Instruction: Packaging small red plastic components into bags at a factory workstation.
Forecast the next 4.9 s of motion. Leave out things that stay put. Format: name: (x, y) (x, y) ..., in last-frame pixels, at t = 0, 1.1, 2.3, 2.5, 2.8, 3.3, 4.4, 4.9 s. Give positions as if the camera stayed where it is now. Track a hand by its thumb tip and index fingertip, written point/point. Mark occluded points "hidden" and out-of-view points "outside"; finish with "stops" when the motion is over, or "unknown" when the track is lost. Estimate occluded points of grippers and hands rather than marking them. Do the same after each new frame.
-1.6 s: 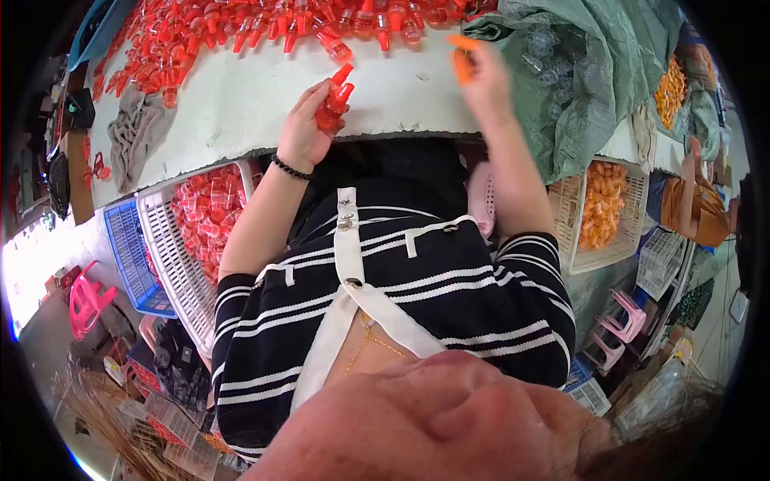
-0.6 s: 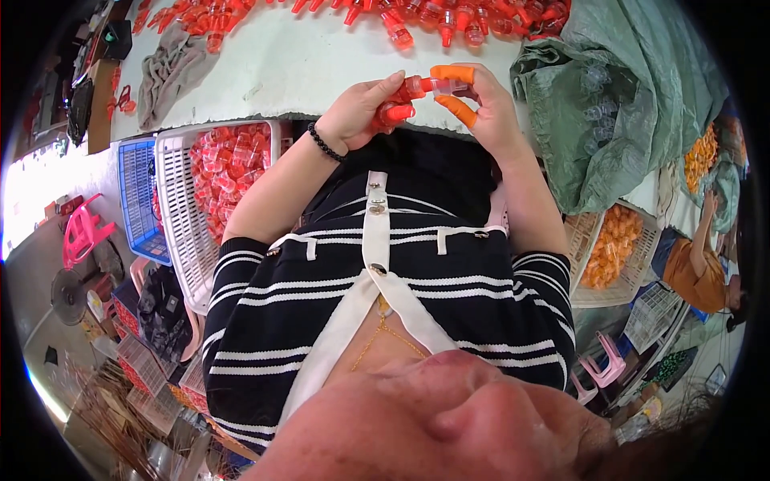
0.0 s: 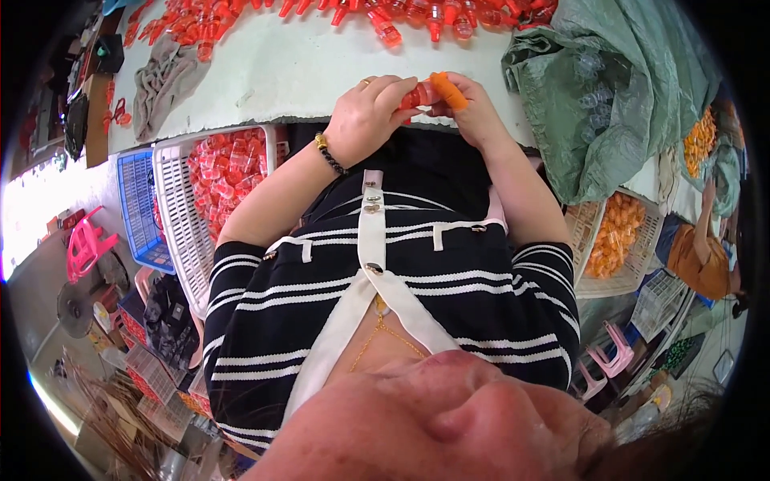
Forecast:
small red plastic bottle: (416, 95) (379, 56) (311, 86) (227, 142) hidden hidden hidden hidden
small red plastic bottle: (402, 118) (381, 89) (327, 120) hidden hidden hidden hidden hidden
small red plastic bottle: (385, 30) (385, 30) (385, 30) (385, 30) (385, 30) (363, 38) (364, 96) (390, 112)
small red plastic bottle: hidden hidden hidden hidden (437, 24) (420, 58) (365, 79) (403, 89)
clear plastic cap: (434, 93) (388, 45) (331, 70) (240, 130) hidden hidden hidden hidden
clear plastic cap: hidden (485, 78) (338, 118) hidden hidden hidden hidden hidden
left hand: (414, 109)/(415, 80) (369, 54)/(377, 65) (316, 97)/(302, 81) (234, 147)/(218, 135) (286, 116)/(272, 92) (372, 44)/(367, 27) (346, 69)/(364, 79) (387, 79)/(397, 89)
right hand: (434, 86)/(425, 85) (469, 86)/(472, 56) (393, 88)/(384, 82) (436, 53)/(436, 41) (441, 46)/(436, 38) (439, 56)/(438, 48) (568, 60)/(582, 50) (549, 79)/(562, 70)

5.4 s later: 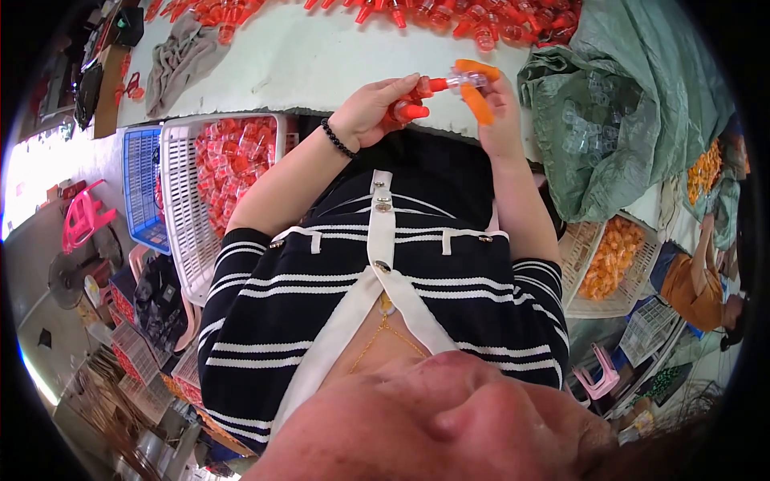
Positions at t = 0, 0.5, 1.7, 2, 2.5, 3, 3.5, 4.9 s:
small red plastic bottle: (405, 112) (417, 123) (402, 93) (402, 95) (404, 94) (399, 113) (379, 105) hidden
small red plastic bottle: (422, 87) (414, 90) (401, 60) (394, 61) (390, 60) (394, 83) (366, 74) hidden
clear plastic cap: (464, 82) (435, 89) (411, 51) (409, 50) (406, 50) (417, 72) (388, 61) hidden
clear plastic cap: hidden hidden (441, 89) (421, 95) (420, 95) (407, 100) (394, 104) hidden
left hand: (410, 71)/(426, 88) (428, 97)/(419, 80) (390, 58)/(404, 70) (392, 61)/(395, 67) (394, 65)/(387, 61) (391, 89)/(382, 67) (367, 84)/(354, 65) (374, 63)/(385, 64)
right hand: (468, 87)/(471, 63) (441, 89)/(435, 81) (434, 96)/(433, 70) (411, 100)/(413, 83) (410, 95)/(414, 84) (401, 101)/(390, 116) (374, 114)/(376, 96) (446, 48)/(449, 36)

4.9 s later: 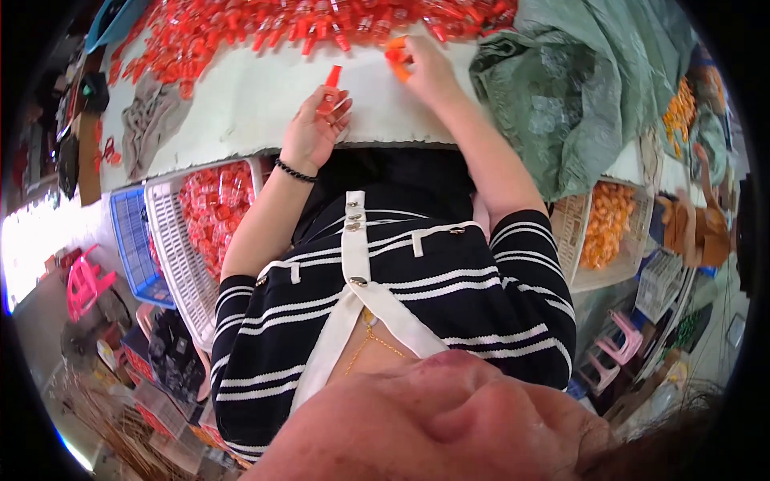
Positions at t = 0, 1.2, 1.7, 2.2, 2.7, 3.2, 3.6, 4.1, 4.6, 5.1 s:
small red plastic bottle: (328, 95) (366, 126) (378, 137) (357, 121) (358, 110) (359, 115) (368, 131) hidden hidden hidden
small red plastic bottle: (396, 54) (378, 100) (372, 107) (362, 93) (352, 84) (354, 83) (354, 107) (205, 184) hidden hidden
small red plastic bottle: hidden hidden hidden hidden hidden hidden hidden hidden (393, 39) (394, 58)
clear plastic cap: hidden (416, 94) (396, 105) (374, 86) (363, 76) (365, 75) (372, 91) hidden hidden hidden
clear plastic cap: hidden hidden hidden hidden (481, 72) (373, 111) hidden hidden hidden hidden
left hand: (328, 90)/(339, 88) (360, 92)/(375, 99) (380, 114)/(377, 103) (345, 93)/(358, 92) (339, 85)/(348, 91) (343, 82)/(346, 86) (355, 116)/(340, 93) (213, 176)/(197, 170) (300, 17)/(278, 6) (307, 46)/(297, 33)
right hand: (394, 59)/(394, 47) (416, 108)/(412, 82) (391, 116)/(387, 100) (473, 80)/(483, 61) (473, 84)/(482, 60) (371, 125)/(367, 102) (371, 121)/(361, 122) (392, 62)/(391, 43) (393, 47)/(401, 36) (392, 59)/(403, 54)

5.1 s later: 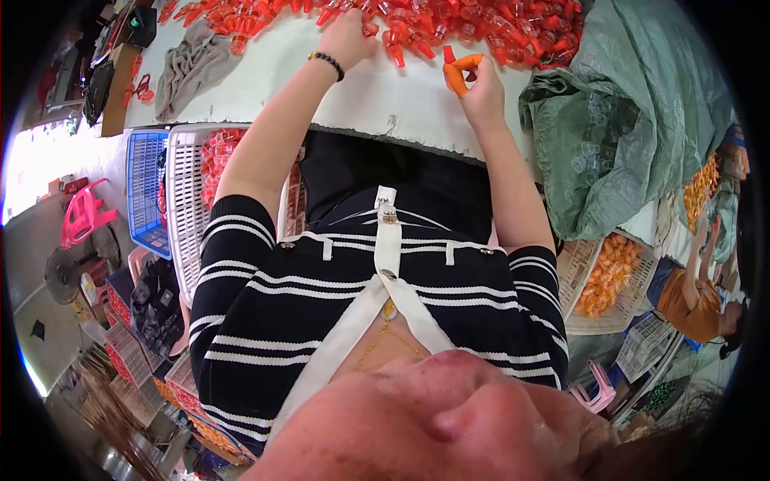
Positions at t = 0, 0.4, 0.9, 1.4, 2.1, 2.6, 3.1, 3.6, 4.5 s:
small red plastic bottle: (452, 69) (427, 81) (380, 82) (419, 113) (420, 117) (409, 97) (420, 93) (414, 86) hidden
small red plastic bottle: (367, 26) (415, 110) (376, 106) (410, 131) (425, 145) (404, 123) (420, 118) (429, 116) hidden
clear plastic cap: hidden hidden hidden (536, 119) (439, 118) (423, 91) (432, 88) (434, 79) hidden
clear plastic cap: hidden hidden hidden hidden hidden hidden (465, 120) (445, 119) hidden
left hand: (370, 35)/(363, 20) (406, 83)/(428, 87) (367, 83)/(383, 88) (411, 108)/(422, 109) (429, 123)/(420, 107) (396, 95)/(407, 99) (413, 91)/(416, 97) (417, 92)/(405, 84) (220, 127)/(196, 121)
right hand: (451, 70)/(462, 67) (434, 88)/(442, 79) (583, 137)/(591, 129) (527, 118)/(538, 107) (445, 118)/(437, 111) (581, 141)/(594, 141) (463, 129)/(464, 107) (430, 120)/(432, 105) (507, 62)/(524, 49)

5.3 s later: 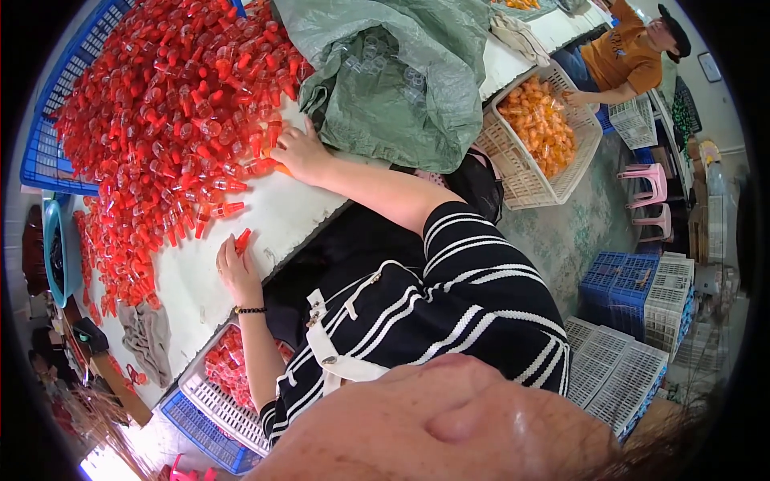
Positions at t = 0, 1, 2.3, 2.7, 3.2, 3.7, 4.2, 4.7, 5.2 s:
small red plastic bottle: (241, 243) (266, 237) (272, 229) (268, 232) (266, 237) (275, 229) (254, 225) (248, 230) (232, 267)
small red plastic bottle: (269, 141) (276, 252) (288, 250) (284, 253) (284, 256) (291, 252) (274, 240) (271, 243) (264, 273)
clear plastic cap: hidden hidden (274, 198) (274, 204) (275, 218) (285, 210) (258, 209) (253, 211) (237, 243)
clear plastic cap: hidden hidden hidden hidden hidden hidden (362, 101) (275, 234) (269, 266)
left hand: (244, 248)/(230, 237) (252, 242)/(261, 233) (259, 230)/(282, 224) (256, 239)/(279, 229) (260, 236)/(275, 230) (270, 234)/(274, 230) (249, 231)/(260, 225) (247, 228)/(255, 228) (246, 266)/(229, 263)
right hand: (282, 162)/(276, 153) (289, 241)/(277, 236) (280, 202)/(268, 192) (281, 210)/(266, 205) (279, 221)/(262, 204) (295, 217)/(281, 202) (356, 108)/(350, 90) (276, 243)/(265, 233) (276, 241)/(268, 239)

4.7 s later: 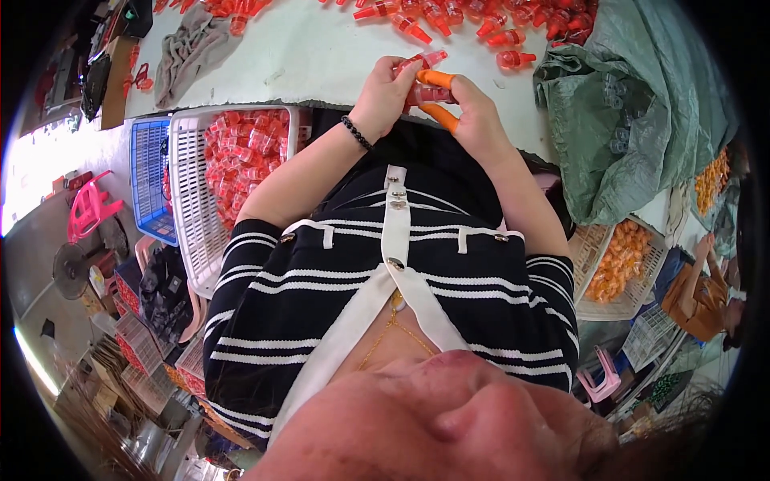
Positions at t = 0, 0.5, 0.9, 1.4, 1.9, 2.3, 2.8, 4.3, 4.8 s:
small red plastic bottle: (416, 64) (370, 72) hidden hidden hidden hidden hidden hidden hidden
small red plastic bottle: (420, 95) (382, 107) hidden hidden hidden hidden hidden hidden hidden
small red plastic bottle: (513, 59) (513, 59) (511, 60) (481, 82) (428, 70) (424, 76) (438, 85) (413, 54) (415, 50)
small red plastic bottle: (409, 26) (409, 26) (409, 26) (410, 38) (427, 93) (416, 100) (418, 109) (417, 77) (422, 84)
clear plastic cap: (433, 57) (392, 61) hidden hidden hidden hidden hidden hidden hidden
clear plastic cap: (439, 95) (394, 107) hidden hidden hidden hidden hidden hidden hidden
clear plastic cap: hidden hidden hidden hidden hidden (608, 85) (466, 86) (424, 46) (434, 40)
clear plastic cap: hidden hidden hidden hidden hidden hidden hidden (600, 83) (439, 86)
left hand: (416, 61)/(413, 67) (377, 84)/(363, 65) (282, 92)/(269, 72) (400, 43)/(408, 25) (422, 69)/(427, 70) (417, 74)/(423, 78) (430, 74)/(443, 88) (407, 51)/(416, 62) (417, 49)/(413, 55)
right hand: (430, 102)/(433, 85) (425, 99)/(416, 87) (527, 66)/(529, 54) (489, 88)/(492, 76) (541, 75)/(548, 62) (597, 75)/(610, 79) (464, 104)/(463, 71) (588, 83)/(605, 79) (438, 99)/(441, 75)

